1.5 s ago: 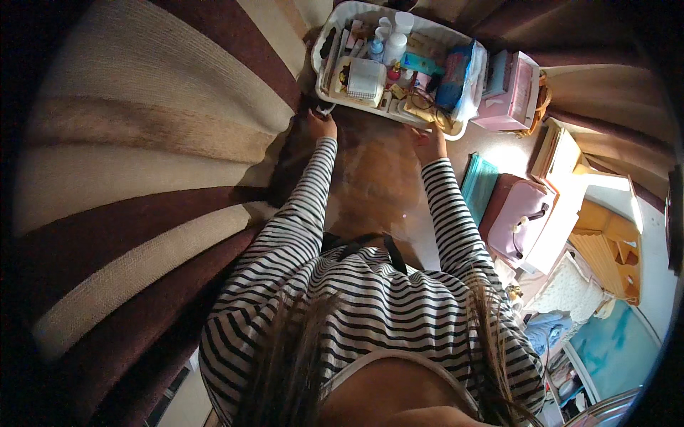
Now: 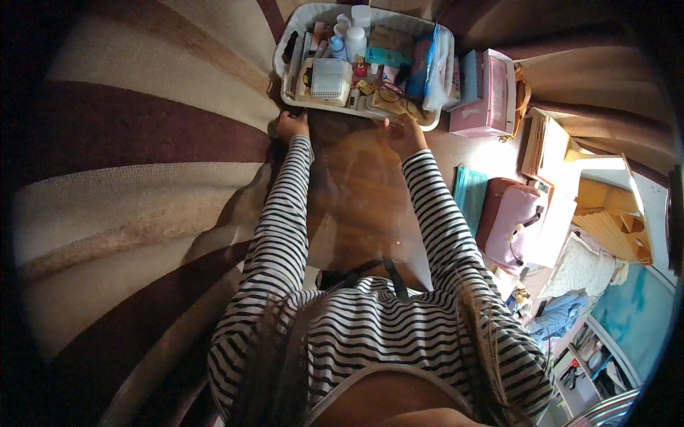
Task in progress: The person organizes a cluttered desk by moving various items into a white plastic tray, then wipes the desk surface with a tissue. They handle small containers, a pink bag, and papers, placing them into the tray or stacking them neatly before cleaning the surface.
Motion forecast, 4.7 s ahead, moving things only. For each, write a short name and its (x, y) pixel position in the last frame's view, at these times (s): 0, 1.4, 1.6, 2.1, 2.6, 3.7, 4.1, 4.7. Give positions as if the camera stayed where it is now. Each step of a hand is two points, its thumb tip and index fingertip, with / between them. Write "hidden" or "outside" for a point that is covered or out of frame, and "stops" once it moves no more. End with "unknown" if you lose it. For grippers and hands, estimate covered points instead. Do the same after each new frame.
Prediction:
white toilet paper roll: hidden (491, 284) (491, 284) (475, 293) (468, 307) (487, 290) stops
small folded white tissue: hidden hidden hidden hidden (495, 260) (462, 269) (442, 255) (439, 252)
left hand: (304, 115)/(287, 113) (386, 180)/(382, 165) (454, 265)/(464, 257) (476, 260)/(464, 265) (497, 266)/(501, 264) (453, 269)/(455, 264) (421, 233)/(437, 230) (441, 253)/(436, 241)
right hand: (399, 112)/(397, 113) (410, 198)/(420, 191) (451, 266)/(460, 267) (482, 306)/(490, 297) (487, 316)/(486, 295) (468, 280)/(465, 273) (465, 271)/(460, 269) (450, 258)/(445, 253)

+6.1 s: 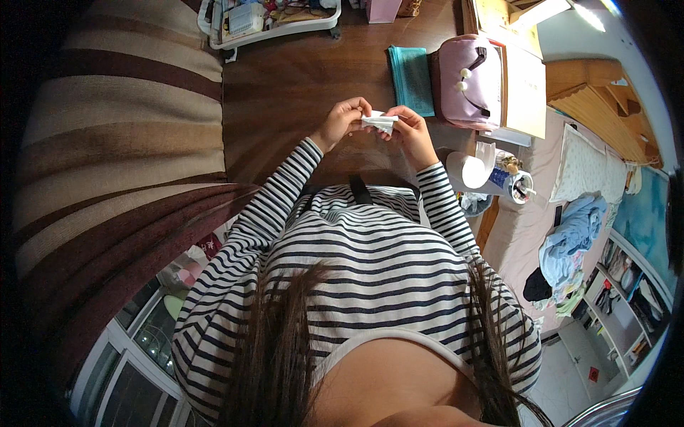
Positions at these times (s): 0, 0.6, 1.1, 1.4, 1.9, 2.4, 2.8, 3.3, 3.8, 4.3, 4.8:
small folded white tissue: (378, 123) (354, 100) (340, 82) (334, 68) (345, 52) (341, 43) (352, 33) (337, 44) (335, 42) (338, 42) (332, 40)
left hand: (365, 109)/(370, 116) (346, 91)/(354, 94) (333, 78)/(343, 82) (336, 69)/(333, 67) (319, 22)/(327, 31) (315, 19)/(323, 25) (315, 20)/(323, 28) (315, 21)/(323, 27) (325, 34)/(323, 32) (327, 43)/(315, 44) (327, 39)/(318, 39)
right hand: (391, 116)/(385, 115) (357, 95)/(356, 98) (342, 75)/(340, 74) (342, 65)/(341, 66) (351, 48)/(352, 52) (346, 39)/(353, 42) (353, 29)/(357, 31) (343, 40)/(349, 43) (342, 40)/(345, 44) (344, 42)/(347, 46) (338, 39)/(341, 43)

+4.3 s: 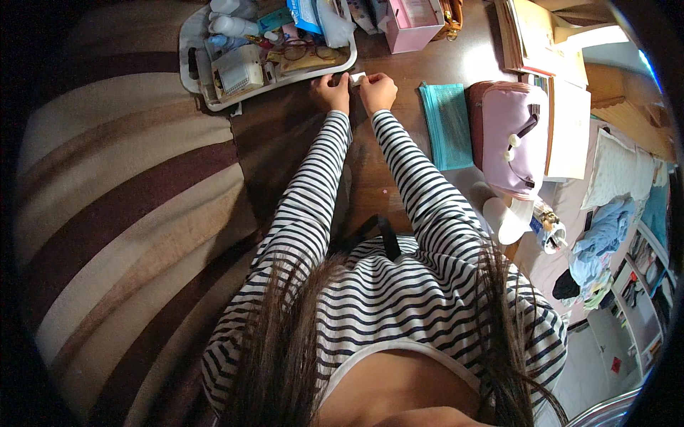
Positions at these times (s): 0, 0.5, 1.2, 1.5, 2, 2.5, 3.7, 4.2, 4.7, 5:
teal mesh pouch: (446, 125) (446, 125) (446, 125) (446, 125) (446, 125) (446, 125) (446, 125) (446, 125) (447, 126) (419, 141)
left hand: (344, 75)/(330, 77) (343, 75)/(333, 74) (348, 75)/(336, 76) (348, 75)/(337, 77) (351, 74)/(340, 79) (347, 75)/(347, 70) (261, 91)/(260, 87) (286, 93)/(282, 90) (416, 161)/(414, 154) (401, 156)/(399, 150)
right hand: (364, 77)/(369, 81) (357, 73)/(361, 78) (352, 75)/(353, 78) (353, 74)/(353, 76) (359, 74)/(358, 74) (356, 69)/(363, 69) (355, 44)/(360, 50) (369, 70)/(372, 72) (436, 134)/(466, 126) (413, 150)/(440, 129)

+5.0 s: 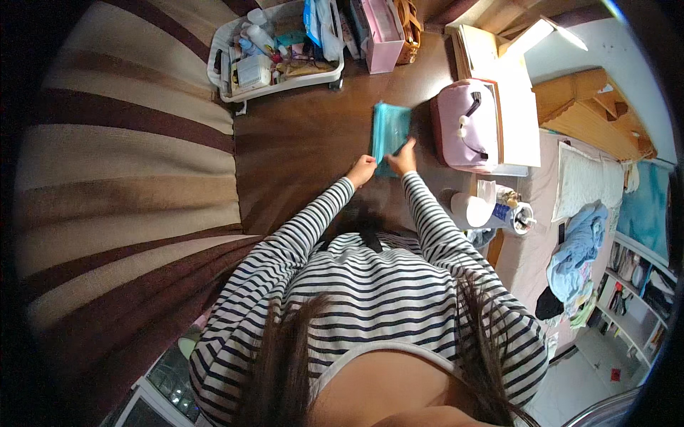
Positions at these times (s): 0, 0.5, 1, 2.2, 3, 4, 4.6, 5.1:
teal mesh pouch: (390, 139) (375, 153) stops
pink plastic box: (382, 34) (382, 29) (389, 29) (364, 32) (371, 26) (369, 32) stops
brown wooden basket: (408, 31) (408, 31) (408, 31) (408, 31) (404, 23) (394, 32) stops
pink cosmetic bag: (466, 125) (466, 125) (466, 125) (466, 125) (466, 125) (466, 125) (470, 126) (465, 101)
left hand: (375, 164)/(374, 161) (361, 67)/(355, 62) (365, 44)/(358, 39) (394, 149)/(390, 145) (370, 44)/(381, 53) (405, 89)/(407, 97) (475, 121)/(477, 125) (498, 93)/(502, 106)
right hand: (386, 156)/(408, 139) (377, 71)/(407, 61) (368, 60)/(396, 59) (398, 165)/(413, 163) (395, 50)/(425, 43) (404, 95)/(418, 83) (488, 166)/(477, 157) (492, 144)/(467, 132)

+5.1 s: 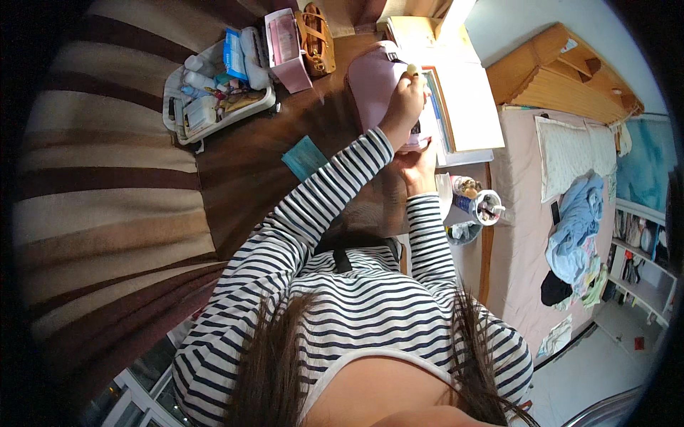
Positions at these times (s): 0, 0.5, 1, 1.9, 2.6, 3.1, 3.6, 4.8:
white toilet paper roll: (442, 197) (442, 197) (442, 197) (429, 209) (364, 204) (375, 152) (410, 80) (405, 81)
white tissue sheet: hidden hidden hidden hidden (334, 170) (397, 209) (333, 191) (380, 159)
teal mesh pouch: (307, 161) (307, 161) (307, 161) (307, 161) (307, 161) (307, 161) (307, 161) (432, 158)
pink cosmetic bag: (387, 94) (364, 42) (354, 30) hidden (361, 39) stops
left hand: (417, 75)/(425, 88) (376, 20)/(381, 32) (357, 14)/(350, 9) (417, 216)/(427, 194) (320, 166)/(335, 160) (383, 216)/(389, 200) (328, 203)/(316, 187) (372, 167)/(380, 164)
right hand: (435, 133)/(406, 126) (392, 68)/(373, 65) (387, 51)/(361, 59) (410, 215)/(438, 207) (376, 200)/(366, 186) (374, 155)/(400, 144) (395, 89)/(425, 83) (439, 156)/(435, 151)

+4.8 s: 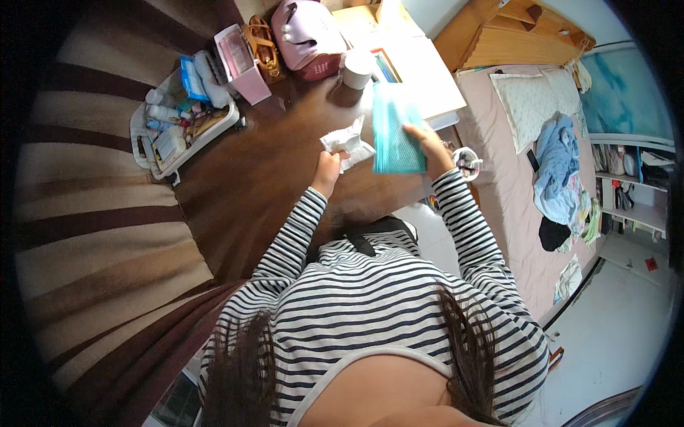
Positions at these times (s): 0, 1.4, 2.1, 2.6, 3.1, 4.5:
white tissue sheet: (348, 144) (377, 80) (369, 93) (379, 94) (373, 97) (336, 149)
teal mesh pouch: (398, 128) (415, 77) (415, 77) (404, 53) (386, 27) (377, 14)
white desk lamp: (391, 13) outside outside stops
left hand: (343, 154)/(350, 149) (373, 82)/(375, 79) (368, 88)/(370, 87) (377, 94)/(378, 92) (373, 95)/(373, 93) (327, 149)/(328, 148)
right hand: (404, 125)/(399, 123) (345, 4)/outside (357, 20)/(377, 6) (400, 66)/(397, 36) (387, 38)/(367, 27) (348, 82)/(371, 52)

